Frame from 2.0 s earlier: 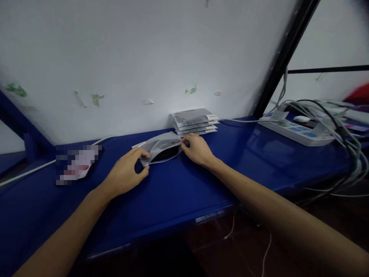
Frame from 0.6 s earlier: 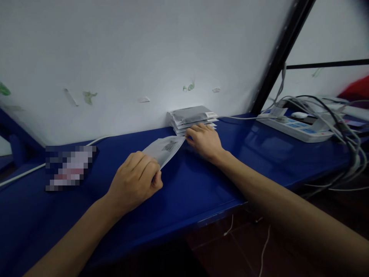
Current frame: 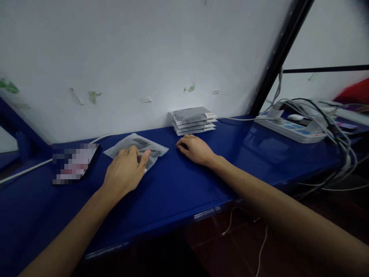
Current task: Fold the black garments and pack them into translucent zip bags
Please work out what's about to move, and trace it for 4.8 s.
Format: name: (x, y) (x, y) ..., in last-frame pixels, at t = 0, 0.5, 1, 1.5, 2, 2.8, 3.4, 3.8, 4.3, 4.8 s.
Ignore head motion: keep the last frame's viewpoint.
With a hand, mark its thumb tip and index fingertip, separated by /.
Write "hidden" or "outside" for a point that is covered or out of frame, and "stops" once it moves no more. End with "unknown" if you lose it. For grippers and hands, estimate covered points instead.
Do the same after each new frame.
translucent zip bag with black garment: (136, 149) (124, 144) (120, 138) stops
translucent zip bag with white label: (192, 115) (192, 115) (192, 115) (192, 115) (192, 115) (160, 150) (168, 177) (163, 173) (147, 168) (151, 169)
left hand: (149, 151)/(141, 160) (147, 153)/(139, 147) (138, 144)/(133, 141) (139, 143)/(139, 141) (150, 152)/(151, 151) (157, 151)/(162, 147) (175, 166)/(173, 150) (169, 158)/(165, 150) (155, 153)/(153, 146) (161, 159)/(160, 146)
right hand: (179, 147)/(176, 147) (178, 149)/(175, 150) (176, 151)/(175, 150) (176, 147)/(175, 148) (211, 122)/(211, 115) (159, 166)/(164, 159) (175, 141)/(178, 146) (172, 150)/(177, 154) (171, 155)/(176, 158) (177, 150)/(177, 146)

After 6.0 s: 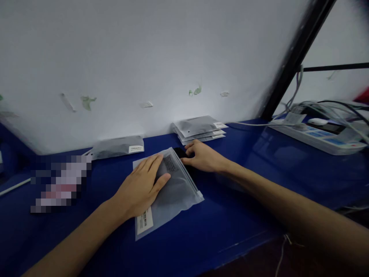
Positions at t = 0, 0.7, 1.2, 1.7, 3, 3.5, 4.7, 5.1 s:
translucent zip bag with white label: (164, 190) (126, 195) (109, 188) stops
black garment: (178, 163) (174, 164) (173, 166) (173, 166) (187, 159) (191, 158) (206, 173) (203, 176)
left hand: (169, 174)/(164, 157) (151, 177)/(156, 170) (167, 189)/(169, 185) (167, 188)/(170, 185) (154, 177)/(157, 174) (153, 172)/(154, 174) (168, 210)/(170, 204) (164, 226)/(163, 207)
right hand: (180, 159)/(188, 163) (175, 158)/(178, 163) (171, 179)/(181, 171) (170, 171)/(177, 163) (230, 147)/(229, 148) (235, 142)/(233, 143) (285, 170)/(273, 163) (281, 192)/(274, 182)

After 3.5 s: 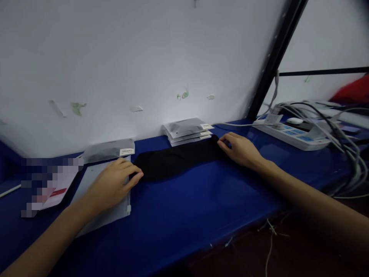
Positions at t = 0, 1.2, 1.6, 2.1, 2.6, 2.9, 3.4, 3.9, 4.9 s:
black garment: (179, 159) (189, 172) (187, 175) (186, 175) (186, 175) (188, 181) (195, 182) (197, 196) (192, 190)
left hand: (142, 174)/(144, 176) (152, 207)/(156, 202) (150, 223)/(151, 205) (149, 215)/(148, 203) (145, 217)/(148, 203) (143, 217)/(145, 214) (175, 173)/(176, 169) (169, 165)/(171, 166) (164, 166)/(162, 157)
right hand: (219, 143)/(219, 144) (259, 167)/(249, 161) (256, 187)/(252, 178) (256, 180)/(242, 174) (255, 182)/(240, 173) (261, 180)/(250, 180) (226, 156)/(219, 151) (233, 156)/(228, 158) (213, 149)/(208, 144)

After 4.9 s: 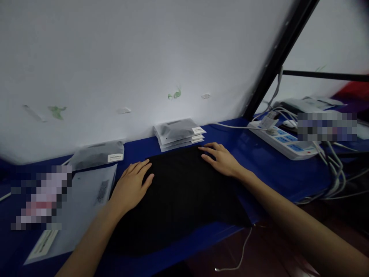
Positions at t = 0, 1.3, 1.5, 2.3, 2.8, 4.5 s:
black garment: (179, 198) (176, 199) (174, 197) (175, 201) (176, 200) (168, 203)
left hand: (153, 175)/(152, 164) (148, 162)/(148, 160) (146, 160)/(146, 159) (147, 169)/(152, 166) (153, 208)/(154, 190) (108, 244)/(114, 229)
right hand: (203, 156)/(198, 149) (198, 147)/(195, 146) (198, 145)/(197, 146) (212, 155)/(205, 151) (217, 180)/(209, 173) (251, 212)/(245, 206)

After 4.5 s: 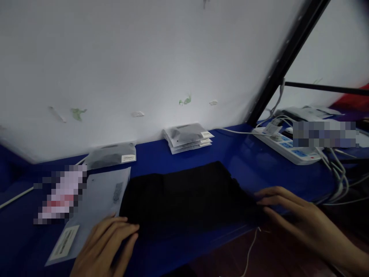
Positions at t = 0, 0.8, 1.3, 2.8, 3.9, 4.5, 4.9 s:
black garment: (186, 200) (178, 184) (180, 183) (179, 186) (173, 186) (186, 190) (205, 201)
left hand: (131, 237)/(135, 224) (159, 202)/(158, 186) (156, 202)/(153, 185) (196, 225)/(193, 207) (200, 237)/(200, 224) (204, 246)/(203, 244) (136, 203)/(133, 199)
right hand: (264, 211)/(257, 206) (217, 175)/(212, 168) (219, 175)/(213, 168) (217, 164)/(215, 164) (177, 155)/(173, 149) (173, 174)/(169, 165) (199, 177)/(198, 168)

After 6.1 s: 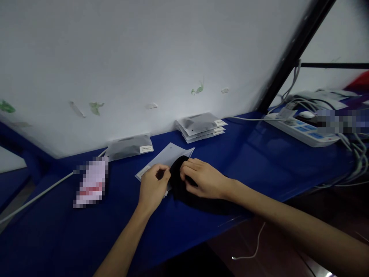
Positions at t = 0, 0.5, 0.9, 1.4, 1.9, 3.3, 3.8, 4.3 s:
translucent zip bag with white label: (164, 164) (162, 161) (163, 160) (163, 160) (163, 159) (169, 162) (171, 159) (173, 161)
black garment: (197, 186) (191, 187) (183, 182) (182, 167) (181, 168) (172, 166) hidden hidden
left hand: (168, 169)/(171, 172) (172, 176)/(175, 176) (169, 183)/(170, 186) (166, 182)/(169, 182) (165, 182)/(168, 180) (165, 186)/(169, 172) (168, 184)/(173, 180) (175, 185)/(179, 189)
right hand: (187, 182)/(183, 183) (180, 178)/(175, 175) (176, 164)/(173, 164) (177, 186)/(170, 178) (175, 179)/(170, 170) (189, 160)/(184, 157) (189, 171)/(180, 162) (182, 186)/(178, 184)

